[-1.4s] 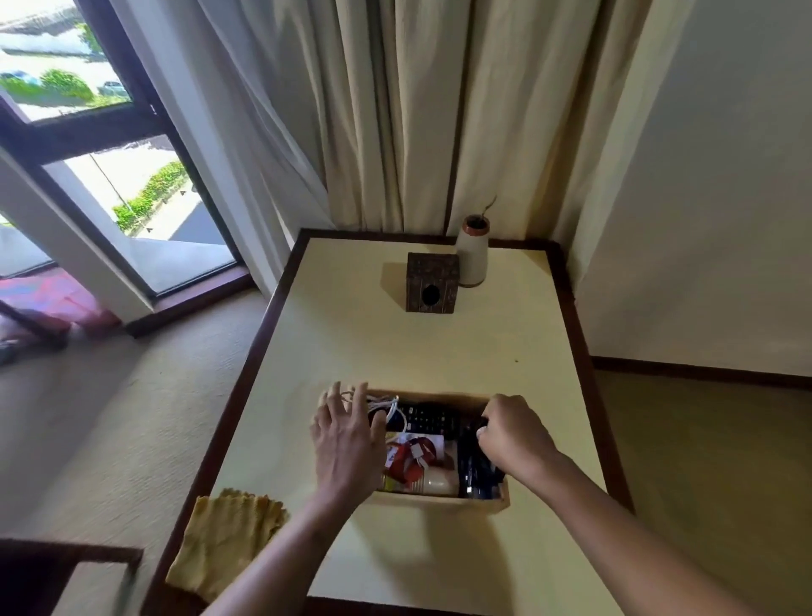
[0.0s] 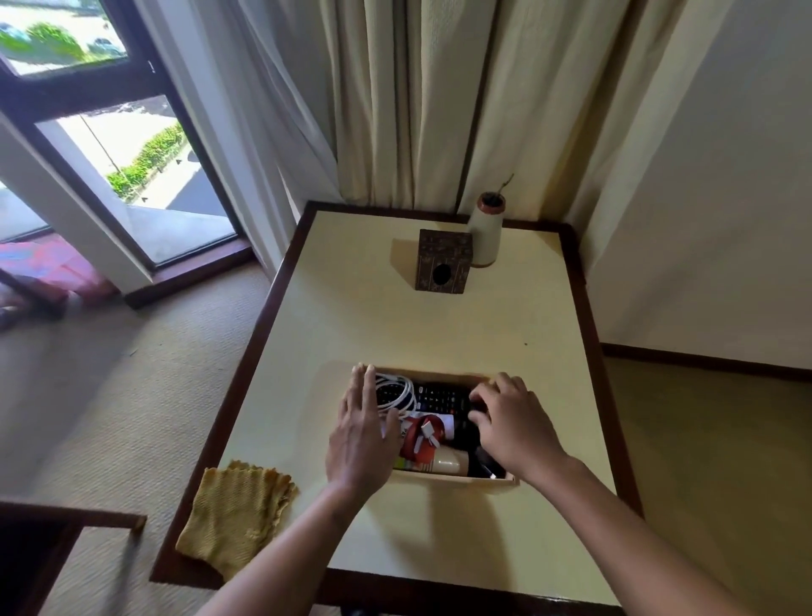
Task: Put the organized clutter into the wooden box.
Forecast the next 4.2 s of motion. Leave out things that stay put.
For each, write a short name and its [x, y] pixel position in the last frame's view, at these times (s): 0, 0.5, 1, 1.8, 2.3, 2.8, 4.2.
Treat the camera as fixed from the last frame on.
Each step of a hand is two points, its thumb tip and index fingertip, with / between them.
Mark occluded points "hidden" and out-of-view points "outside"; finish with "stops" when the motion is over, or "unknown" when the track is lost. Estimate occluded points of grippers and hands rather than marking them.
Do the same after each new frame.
wooden box filled with clutter: [434, 428] [433, 428] [416, 373] [346, 220] [352, 225] stops
coiled white cable: [393, 392] [393, 392] [393, 392] [393, 392] [393, 392] [331, 188] [325, 184]
left hand: [396, 407]/[366, 365] [372, 409]/[370, 397] [333, 347]/[359, 344] [291, 192]/[304, 198] [305, 191]/[297, 177] [336, 210]/[335, 213] [330, 204]/[323, 201]
right hand: [472, 413]/[472, 394] [505, 423]/[513, 397] [499, 365]/[502, 341] [395, 206]/[395, 196] [399, 217]/[410, 204] [389, 226]/[404, 204] [388, 222]/[397, 215]

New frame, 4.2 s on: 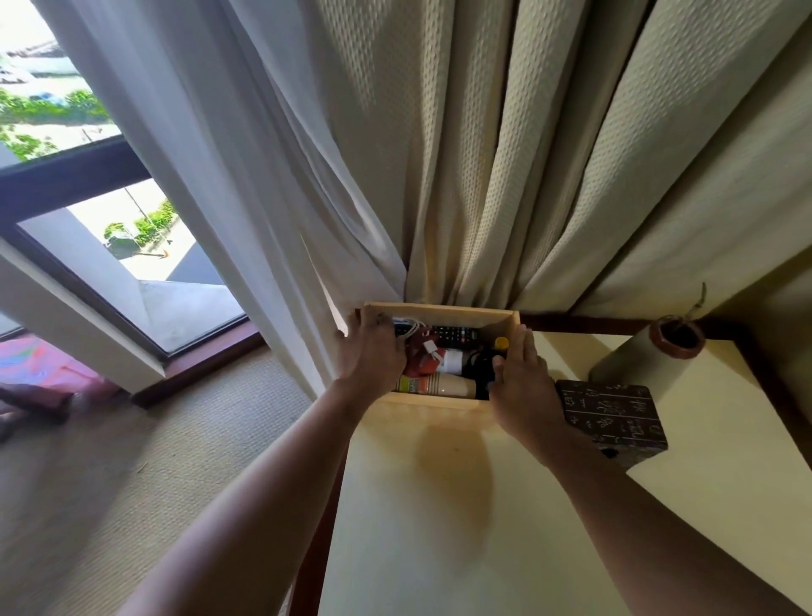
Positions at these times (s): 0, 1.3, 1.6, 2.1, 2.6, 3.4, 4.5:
dark patterned tissue box: [612, 422] [612, 422] [612, 422] [592, 400] [563, 389] stops
white vase with brown rim and twig: [647, 358] [685, 370] [688, 371] [688, 371] [688, 371] [683, 368] [655, 392]
left hand: [400, 336]/[386, 325] [524, 534]/[502, 474] stops
right hand: [496, 365]/[502, 344] [681, 373]/[728, 348] [609, 488]/[655, 422] [613, 390]/[634, 382] [582, 388]/[598, 363] [649, 396]/[711, 391] [623, 421]/[681, 381]

